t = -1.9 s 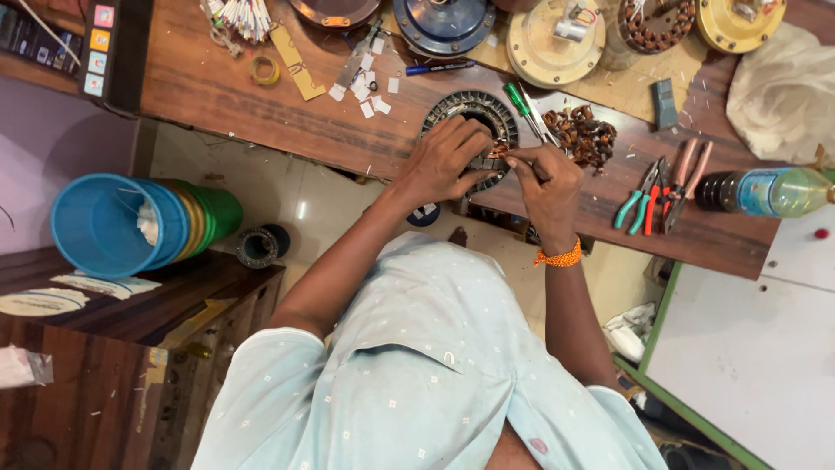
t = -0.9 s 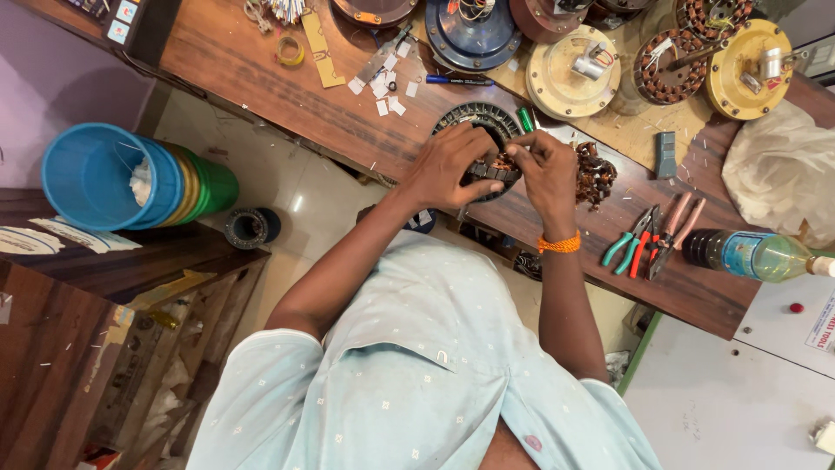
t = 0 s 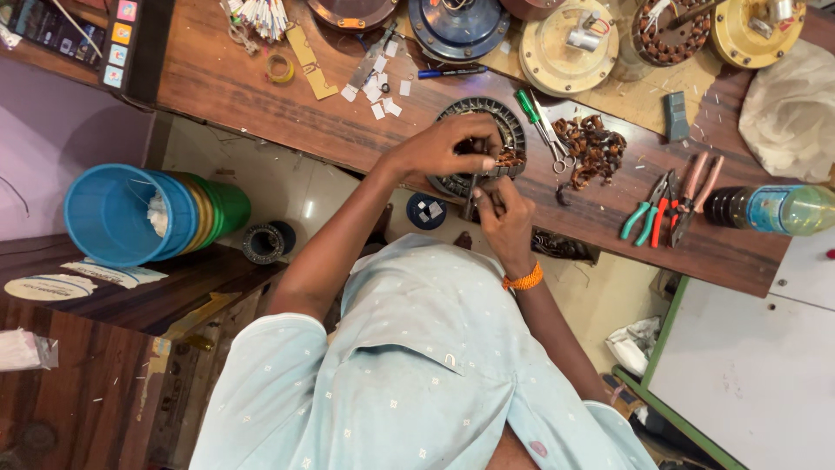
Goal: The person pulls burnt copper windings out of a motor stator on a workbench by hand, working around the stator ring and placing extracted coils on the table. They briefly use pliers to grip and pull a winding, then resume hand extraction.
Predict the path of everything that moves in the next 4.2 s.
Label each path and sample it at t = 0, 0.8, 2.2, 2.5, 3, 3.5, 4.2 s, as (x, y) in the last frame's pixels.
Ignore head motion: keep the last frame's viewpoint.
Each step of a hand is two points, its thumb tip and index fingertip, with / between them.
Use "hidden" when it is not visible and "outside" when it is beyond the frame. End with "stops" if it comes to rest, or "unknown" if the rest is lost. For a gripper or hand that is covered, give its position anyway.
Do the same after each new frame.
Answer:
thin copper winding wire: (500, 163) (507, 157) (512, 162) (505, 157) (499, 163) (506, 167) (512, 150)
right hand: (482, 188)/(492, 193) (514, 148)/(520, 144) (529, 173)/(536, 173) (512, 144)/(518, 138) (495, 176)/(505, 175) (502, 191)/(506, 194) (523, 146)/(532, 148)

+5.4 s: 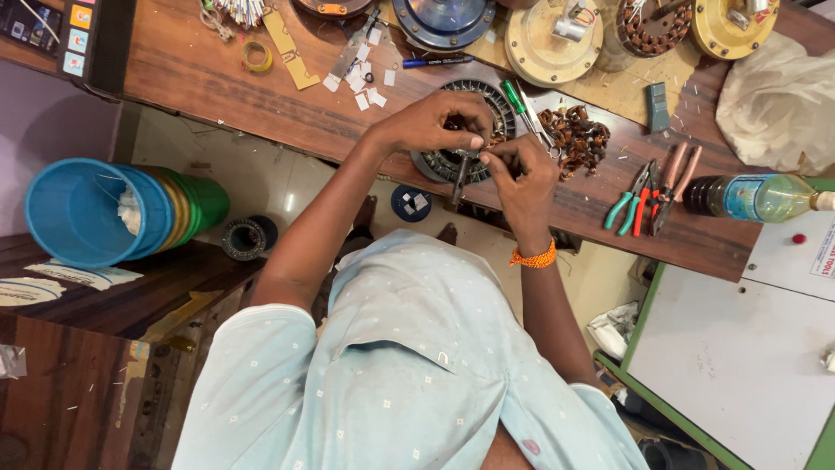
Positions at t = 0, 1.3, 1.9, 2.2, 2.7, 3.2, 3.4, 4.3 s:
left hand: (480, 147)/(483, 140) (477, 171)/(474, 138) (482, 142)/(479, 135) (466, 153)/(474, 144) (479, 179)/(491, 144) (483, 175)/(483, 147) (487, 146)/(480, 111) (477, 181)/(480, 151)
right hand: (482, 155)/(495, 152) (516, 158)/(518, 156) (495, 127)/(507, 125) (475, 171)/(485, 167) (492, 184)/(496, 181) (502, 140)/(508, 138) (495, 126)/(505, 126) (489, 187)/(492, 185)

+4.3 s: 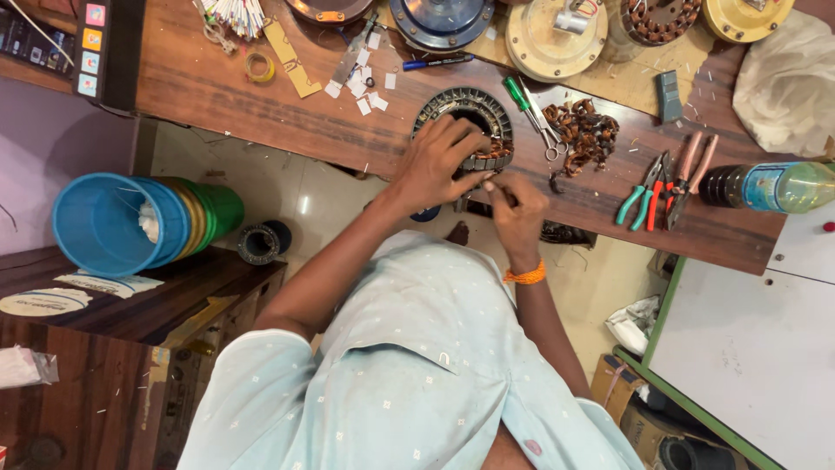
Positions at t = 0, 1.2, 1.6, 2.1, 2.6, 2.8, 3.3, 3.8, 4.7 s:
left hand: (479, 177)/(481, 147) (467, 150)/(472, 142) (485, 174)/(481, 145) (490, 167)/(480, 137) (469, 146)/(471, 139) (481, 168)/(486, 144) (478, 163)/(477, 151) (484, 174)/(476, 143) (472, 152)/(474, 145)
right hand: (492, 182)/(496, 181) (475, 175)/(485, 171) (496, 181)/(500, 179) (499, 134)/(506, 130) (489, 147)/(499, 142) (490, 150)/(499, 144) (484, 180)/(489, 183) (510, 174)/(513, 171) (489, 148)/(496, 144)

